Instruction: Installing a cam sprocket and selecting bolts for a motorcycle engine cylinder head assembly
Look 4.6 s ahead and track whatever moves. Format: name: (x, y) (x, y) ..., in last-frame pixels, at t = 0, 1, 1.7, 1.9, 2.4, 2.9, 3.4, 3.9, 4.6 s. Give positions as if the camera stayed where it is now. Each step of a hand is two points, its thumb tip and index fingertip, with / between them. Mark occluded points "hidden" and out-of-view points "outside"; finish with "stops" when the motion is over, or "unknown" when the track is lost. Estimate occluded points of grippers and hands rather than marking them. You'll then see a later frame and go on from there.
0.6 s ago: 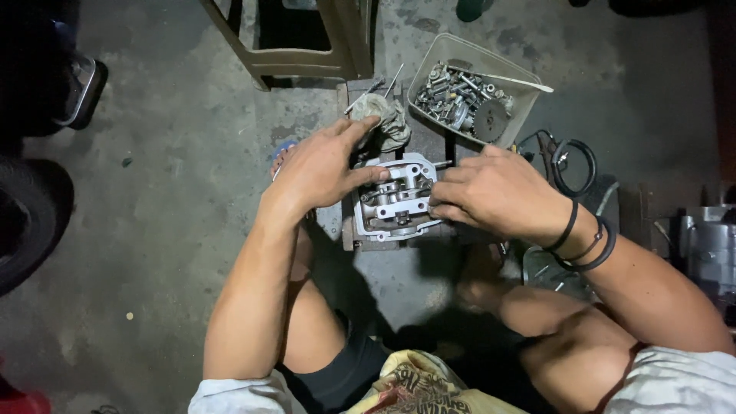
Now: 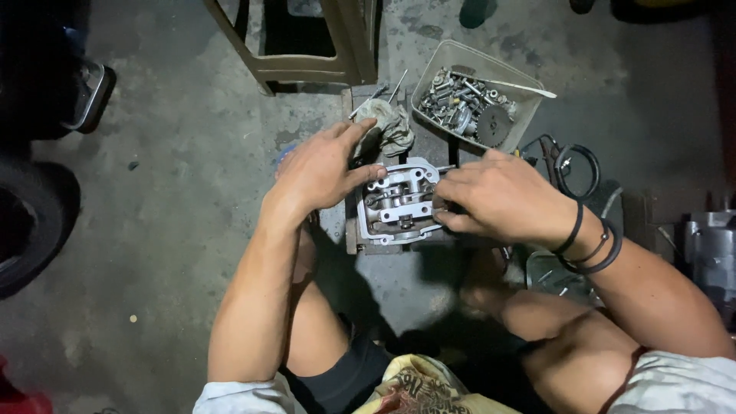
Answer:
left hand: (383, 169)/(375, 122) (369, 175)/(357, 118) (372, 177)/(358, 118) (375, 174)/(363, 118) (380, 176)/(370, 118) (375, 175)/(364, 118) (380, 175)/(371, 118) (376, 176)/(365, 118) (387, 235)/(394, 151)
right hand: (437, 217)/(443, 205) (486, 101)/(495, 88) (487, 92)/(500, 85) (490, 105)/(510, 87) (499, 103)/(510, 86) (490, 125)/(478, 97) (496, 114)/(497, 84) (469, 131)/(468, 103) (468, 124)/(467, 95)

